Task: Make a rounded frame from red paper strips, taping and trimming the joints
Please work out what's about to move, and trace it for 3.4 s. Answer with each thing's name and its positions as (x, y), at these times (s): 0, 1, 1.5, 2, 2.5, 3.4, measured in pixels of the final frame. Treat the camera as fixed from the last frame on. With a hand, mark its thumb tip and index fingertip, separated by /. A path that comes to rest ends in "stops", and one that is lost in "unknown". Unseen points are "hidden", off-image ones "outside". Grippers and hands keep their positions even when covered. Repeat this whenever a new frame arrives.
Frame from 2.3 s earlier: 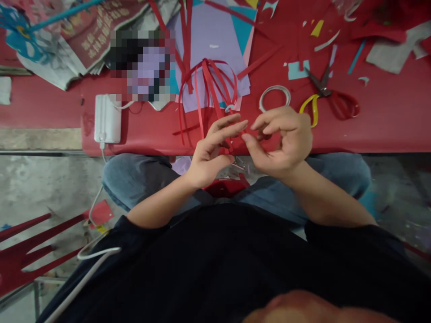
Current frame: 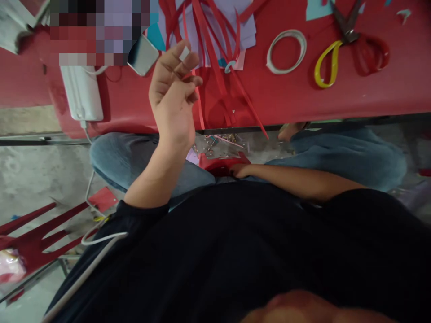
small piece of tape: (184, 54) (225, 93) (236, 94) hidden hidden hidden
left hand: (195, 75)/(185, 49) (230, 84)/(226, 95) (195, 87)/(241, 99) (189, 116)/(256, 90) (180, 120)/(257, 91) (181, 124)/(255, 90)
right hand: (225, 181)/(225, 178) (242, 146)/(236, 145) (240, 113)/(246, 121) (248, 110)/(247, 117) (255, 104)/(263, 122) (253, 109)/(258, 126)

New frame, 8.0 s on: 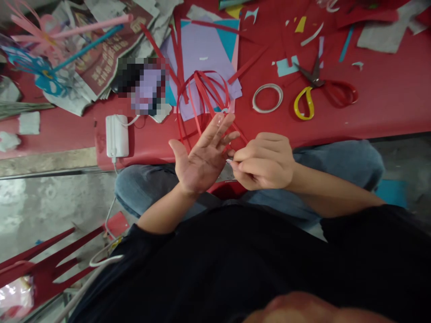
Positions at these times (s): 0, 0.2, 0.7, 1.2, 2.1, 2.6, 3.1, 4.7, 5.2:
small piece of tape: (221, 119) (206, 116) (197, 114) (200, 115) (231, 130) (233, 135) (232, 133) (229, 131) (228, 135)
left hand: (180, 142)/(224, 113) (154, 137)/(209, 108) (144, 135)/(198, 109) (147, 133)/(201, 110) (165, 153)/(236, 123) (179, 150)/(237, 130) (190, 149)/(237, 128) unknown

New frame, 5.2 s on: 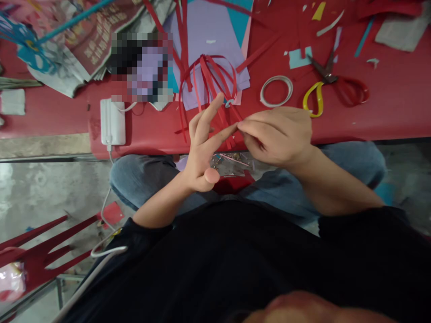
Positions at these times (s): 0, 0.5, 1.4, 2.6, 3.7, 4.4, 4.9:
red paper strip frame: (208, 83) (208, 83) (210, 83) (192, 48) (191, 36) (194, 37) (196, 39)
left hand: (211, 181)/(239, 124) (223, 161)/(247, 133) (218, 107)/(206, 90) (209, 82)/(186, 66) (218, 96)/(186, 81) (223, 95)/(195, 89) (218, 93)/(194, 83)
right hand: (246, 132)/(237, 128) (239, 132)/(241, 130) (237, 115)/(244, 88) (240, 115)/(255, 85) (239, 117)/(258, 87) (238, 116)/(256, 87) (236, 117)/(254, 89)

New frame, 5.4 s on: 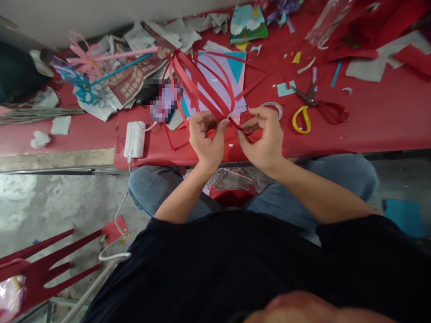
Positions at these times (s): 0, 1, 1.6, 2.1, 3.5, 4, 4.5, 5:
red paper strip frame: (204, 86) (203, 85) (203, 86) (201, 89) (205, 93) (205, 92) (212, 92) (211, 114)
left hand: (226, 121)/(209, 116) (211, 121)/(212, 119) (218, 122)/(219, 114) (217, 120)/(213, 113) (228, 130)/(208, 125) (230, 129)/(209, 125) (224, 126)/(204, 121) (224, 128)/(210, 123)
right hand: (235, 134)/(248, 113) (235, 133)/(246, 113) (239, 133)/(245, 114) (240, 135)/(242, 117) (234, 134)/(244, 116) (235, 133)/(245, 115) (236, 128)/(247, 109) (232, 127)/(236, 130)

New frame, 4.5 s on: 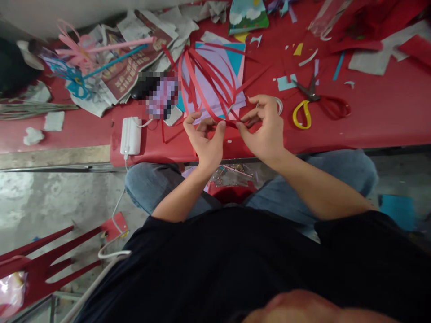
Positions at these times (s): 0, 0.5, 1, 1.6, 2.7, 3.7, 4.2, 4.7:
red paper strip frame: (209, 85) (209, 108) (206, 110) (206, 110) (209, 106) (211, 104) (212, 104) (209, 101)
yellow and red scissors: (314, 100) (314, 100) (314, 100) (314, 100) (314, 100) (314, 100) (316, 97) (329, 91)
left hand: (222, 121)/(201, 116) (222, 123)/(207, 119) (226, 130)/(218, 123) (227, 128)/(219, 123) (222, 122)/(209, 124) (225, 116)/(223, 122) (223, 113)/(222, 120) (222, 104)/(222, 114)
right hand: (235, 123)/(246, 104) (231, 122)/(234, 125) (220, 124)/(228, 130) (218, 125)/(227, 131) (223, 128)/(228, 131) (300, 109)/(317, 99) (302, 105)/(332, 91) (300, 110)/(316, 90)

